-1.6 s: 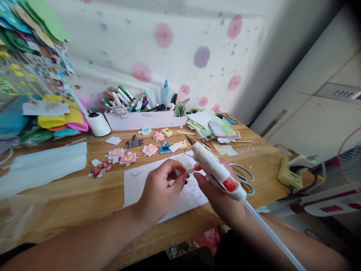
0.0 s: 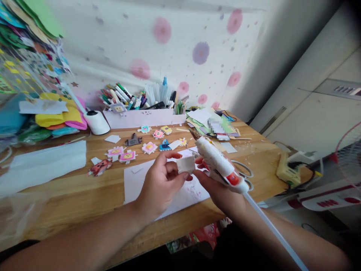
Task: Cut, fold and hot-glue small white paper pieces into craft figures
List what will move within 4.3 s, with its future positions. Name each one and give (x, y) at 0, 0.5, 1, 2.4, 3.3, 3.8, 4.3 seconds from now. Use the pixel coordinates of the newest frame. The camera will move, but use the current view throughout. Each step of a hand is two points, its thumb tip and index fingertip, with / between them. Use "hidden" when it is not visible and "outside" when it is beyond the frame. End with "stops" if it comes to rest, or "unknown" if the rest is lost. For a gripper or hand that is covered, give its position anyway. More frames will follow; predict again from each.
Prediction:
white hot glue gun: (219, 163) (220, 158) (220, 156) (225, 187) (224, 191) (224, 190) (235, 184)
left hand: (190, 171)/(181, 158) (191, 176)/(184, 163) (192, 177)/(192, 169) (186, 167)/(185, 171) (189, 169)/(188, 177) (187, 168)/(187, 175) (184, 165)/(184, 172)
right hand: (196, 170)/(201, 163) (195, 170)/(199, 173) (197, 169)/(198, 165) (216, 192)/(219, 196) (217, 197)/(219, 200) (217, 195)/(219, 199) (218, 192)/(223, 195)

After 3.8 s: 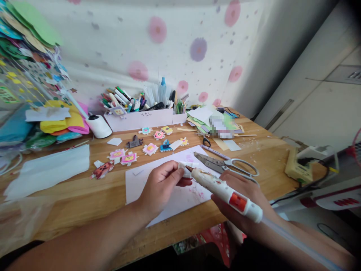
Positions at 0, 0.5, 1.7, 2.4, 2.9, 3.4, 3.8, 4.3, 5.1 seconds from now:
white hot glue gun: (226, 191) (237, 185) (227, 191) (231, 199) (241, 198) (223, 166) (220, 160) (233, 160) (240, 168)
folded white paper square: (186, 170) (186, 167) (187, 175) (187, 179) (186, 179) (189, 183) (195, 185) (192, 179) (200, 180)
left hand: (185, 169)/(186, 177) (183, 166)/(183, 174) (181, 170)/(185, 178) (184, 171)/(186, 178) (179, 168)/(178, 177) (183, 175)/(181, 186) (187, 173)/(190, 184) (187, 172)/(182, 183) (192, 179)/(190, 188)
right hand: (219, 197)/(220, 201) (219, 193)/(225, 197) (219, 198)/(221, 202) (224, 204)/(220, 213) (229, 204)/(233, 212) (206, 178)/(204, 173) (202, 175)/(205, 174) (213, 176)/(215, 175) (217, 186)/(216, 171)

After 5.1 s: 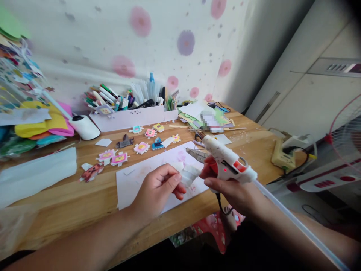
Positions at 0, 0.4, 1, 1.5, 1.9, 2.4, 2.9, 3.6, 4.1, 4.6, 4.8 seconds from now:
white hot glue gun: (227, 160) (213, 160) (208, 161) (216, 156) (213, 159) (217, 156) (278, 142) (302, 153) (260, 144) (262, 149) (265, 150)
folded white paper square: (189, 175) (185, 188) (181, 175) (176, 172) (179, 172) (180, 177) (166, 160) (163, 154) (165, 162) (150, 166) (149, 170)
left hand: (181, 175)/(179, 183) (184, 181)/(181, 190) (178, 170)/(175, 181) (174, 165)/(170, 178) (175, 167)/(172, 178) (187, 181)/(186, 176) (173, 162)/(170, 160) (165, 154)/(164, 152) (166, 167)/(168, 158) (150, 164)/(155, 162) (150, 163)/(153, 163)
right hand: (205, 179)/(205, 165) (194, 182)/(194, 166) (185, 183)/(191, 161) (196, 173)/(200, 160) (191, 178)/(197, 161) (196, 174)/(201, 160) (248, 159)/(252, 146) (269, 171)/(266, 161) (242, 155)/(239, 150) (244, 159)/(241, 154) (247, 162)/(244, 156)

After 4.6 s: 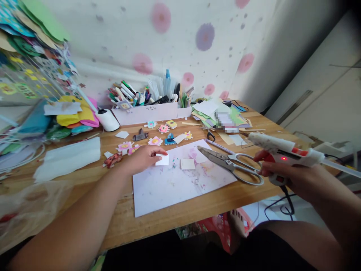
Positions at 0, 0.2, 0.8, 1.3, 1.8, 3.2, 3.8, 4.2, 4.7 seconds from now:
white hot glue gun: (284, 153) (287, 155) (269, 154) (251, 151) (256, 146) (258, 157) (235, 173) (237, 172) (236, 169)
folded white paper square: (188, 164) (188, 164) (188, 164) (188, 164) (188, 164) (187, 166) (183, 160) (154, 139) (152, 147)
left hand: (162, 158)/(166, 156) (162, 157)/(164, 157) (230, 174)/(223, 167) (236, 177)/(227, 176) (206, 191)/(205, 186) (190, 172)/(192, 160) (178, 153)/(185, 147) (149, 138)/(157, 129) (154, 145)/(155, 134)
right hand: (260, 162)/(257, 156) (264, 165)/(260, 159) (247, 171)/(245, 163) (235, 172)/(230, 164) (236, 164)/(233, 156) (240, 174)/(235, 166) (223, 192)/(221, 186) (221, 189)/(221, 184) (221, 185)/(220, 180)

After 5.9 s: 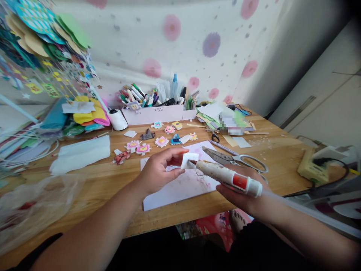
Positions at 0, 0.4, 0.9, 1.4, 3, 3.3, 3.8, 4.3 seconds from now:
white hot glue gun: (227, 176) (232, 174) (229, 178) hidden (277, 146) (273, 146) stops
folded white paper square: (190, 160) (188, 158) (188, 156) (190, 158) (154, 144) (148, 144) (141, 139) (142, 141)
small white paper strip: (150, 160) (150, 160) (150, 160) (150, 160) (150, 160) (150, 160) (150, 160) (149, 145)
left hand: (185, 171)/(188, 152) (183, 168)/(186, 149) (183, 167)/(184, 149) (183, 168)/(186, 152) (152, 148)/(151, 137) (148, 149)/(145, 138) (140, 146)/(137, 134) (141, 147)/(139, 135)
right hand: (218, 186)/(221, 189) (222, 183)/(217, 180) (219, 187)/(225, 192) unknown

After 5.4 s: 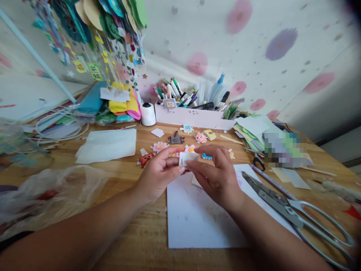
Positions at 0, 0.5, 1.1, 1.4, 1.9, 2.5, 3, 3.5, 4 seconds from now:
folded white paper square: (188, 160) (188, 162) (183, 161) (185, 162) (181, 161) (186, 163) (182, 164) (177, 155) (182, 165)
left hand: (186, 167)/(184, 151) (186, 167)/(184, 155) (185, 164)/(185, 163) (185, 164)/(185, 161) (180, 156)/(175, 157) (184, 160)/(182, 159) (187, 167)/(186, 167) (181, 157)/(177, 157) (185, 165)/(187, 161)
right hand: (194, 167)/(188, 166) (188, 165)/(192, 164) (187, 167)/(189, 161) (188, 165)/(190, 153) (202, 182)/(200, 171) (188, 169)/(193, 179) (191, 170)/(197, 179) (252, 145)/(249, 161) (184, 180)/(187, 154)

